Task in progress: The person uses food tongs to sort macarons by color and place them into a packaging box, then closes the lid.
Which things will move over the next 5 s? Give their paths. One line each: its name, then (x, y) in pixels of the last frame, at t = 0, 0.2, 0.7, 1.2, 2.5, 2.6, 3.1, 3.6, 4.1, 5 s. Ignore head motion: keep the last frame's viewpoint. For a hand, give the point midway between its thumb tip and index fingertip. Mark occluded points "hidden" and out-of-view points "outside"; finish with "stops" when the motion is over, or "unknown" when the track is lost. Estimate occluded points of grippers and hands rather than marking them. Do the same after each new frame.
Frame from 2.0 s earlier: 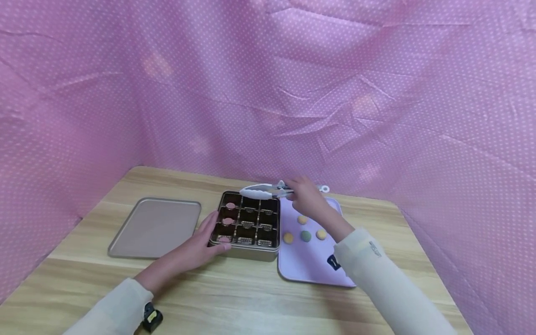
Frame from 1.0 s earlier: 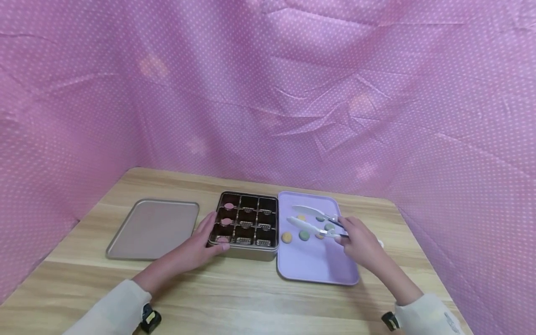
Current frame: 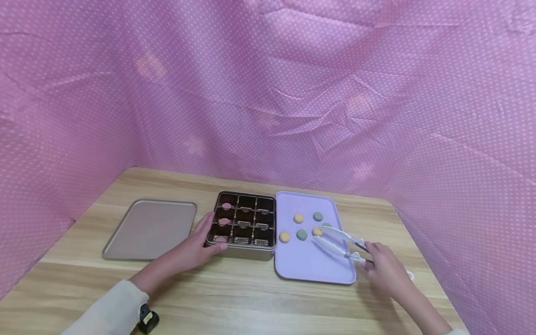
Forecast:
white food tongs: (357, 250) (357, 250) (356, 251) (355, 249) (293, 237) (290, 238) (289, 238) (290, 238) (300, 238) (324, 251)
yellow macaron: (317, 232) (317, 232) (317, 232) (317, 228) (250, 227) (246, 229) (244, 231) (243, 239) stops
right hand: (358, 253) (359, 252) (358, 251) (357, 251) (295, 238) (292, 239) (290, 238) (290, 239) (301, 239) (325, 251)

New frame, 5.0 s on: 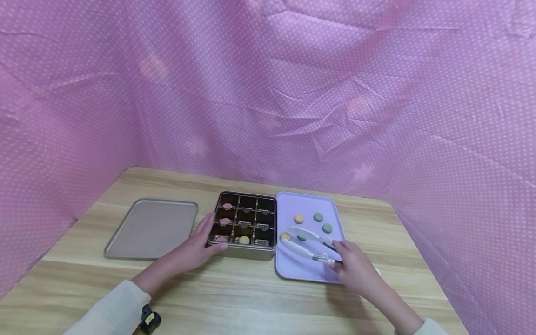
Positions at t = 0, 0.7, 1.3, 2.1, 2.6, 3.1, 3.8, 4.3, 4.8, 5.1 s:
white food tongs: (325, 252) (325, 254) (326, 255) (330, 250) (320, 234) (297, 228) (289, 224) (294, 225) (314, 229) (326, 228)
yellow macaron: (285, 236) (285, 236) (285, 239) (288, 230) (278, 215) (254, 213) (247, 214) (244, 224) stops
right hand: (326, 252) (327, 255) (328, 256) (332, 251) (322, 235) (297, 228) (289, 224) (293, 225) (314, 228) (326, 228)

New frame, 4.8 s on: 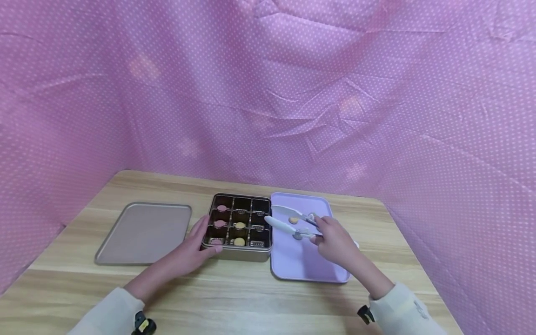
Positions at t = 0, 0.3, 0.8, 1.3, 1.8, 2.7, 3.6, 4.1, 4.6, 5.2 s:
white food tongs: (309, 229) (320, 228) (326, 228) (328, 230) (330, 232) (327, 224) (294, 213) (284, 210) stops
yellow macaron: (293, 220) (293, 220) (293, 220) (294, 218) (295, 218) (289, 207) (255, 202) (245, 202) (243, 203) (241, 211)
right hand: (308, 227) (321, 227) (327, 227) (330, 230) (331, 232) (326, 223) (294, 213) (283, 212) (280, 212) (284, 216)

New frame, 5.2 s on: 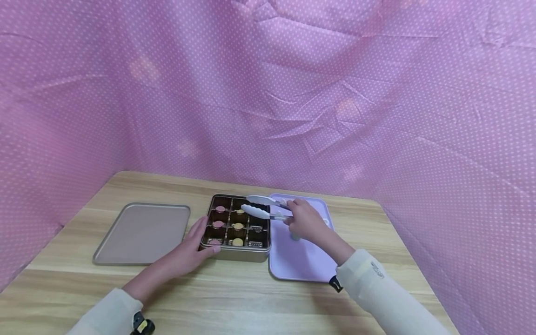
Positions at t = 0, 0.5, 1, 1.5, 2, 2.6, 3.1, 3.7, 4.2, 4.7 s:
white food tongs: (283, 211) (293, 214) (315, 227) (325, 238) (332, 248) (334, 251) (334, 251) (329, 244) (313, 242) (304, 243)
green macaron: (295, 235) (295, 235) (295, 235) (295, 235) (295, 235) (294, 233) (295, 233) (287, 225) (270, 226) (260, 231)
right hand: (282, 215) (294, 214) (314, 225) (325, 237) (332, 247) (334, 251) (334, 252) (328, 243) (314, 241) (304, 242)

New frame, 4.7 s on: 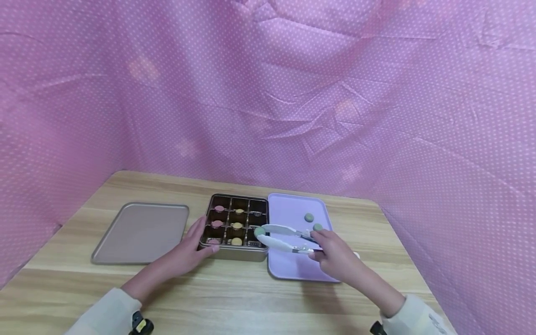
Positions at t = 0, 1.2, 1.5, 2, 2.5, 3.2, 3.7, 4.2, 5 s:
white food tongs: (305, 244) (309, 247) (319, 245) (341, 242) (352, 242) (354, 244) (354, 245) (347, 244) (326, 235)
green macaron: (260, 232) (255, 243) stops
green macaron: (317, 227) (317, 227) (317, 227) (317, 227) (317, 227) (318, 227) (317, 228) (310, 226) (288, 216)
right hand: (304, 243) (310, 245) (319, 244) (341, 245) (352, 245) (352, 246) (352, 249) (347, 247) (326, 235)

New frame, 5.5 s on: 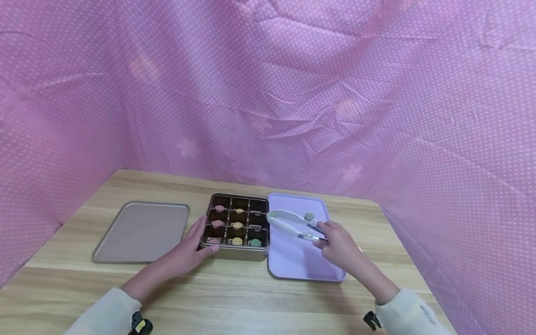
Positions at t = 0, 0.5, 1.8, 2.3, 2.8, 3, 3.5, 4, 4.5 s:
white food tongs: (311, 232) (302, 230) (307, 228) (323, 230) (337, 230) (339, 231) (340, 233) stops
green macaron: (271, 215) (262, 217) (256, 227) stops
right hand: (311, 232) (301, 229) (306, 229) (324, 231) (336, 232) (340, 232) (340, 233) stops

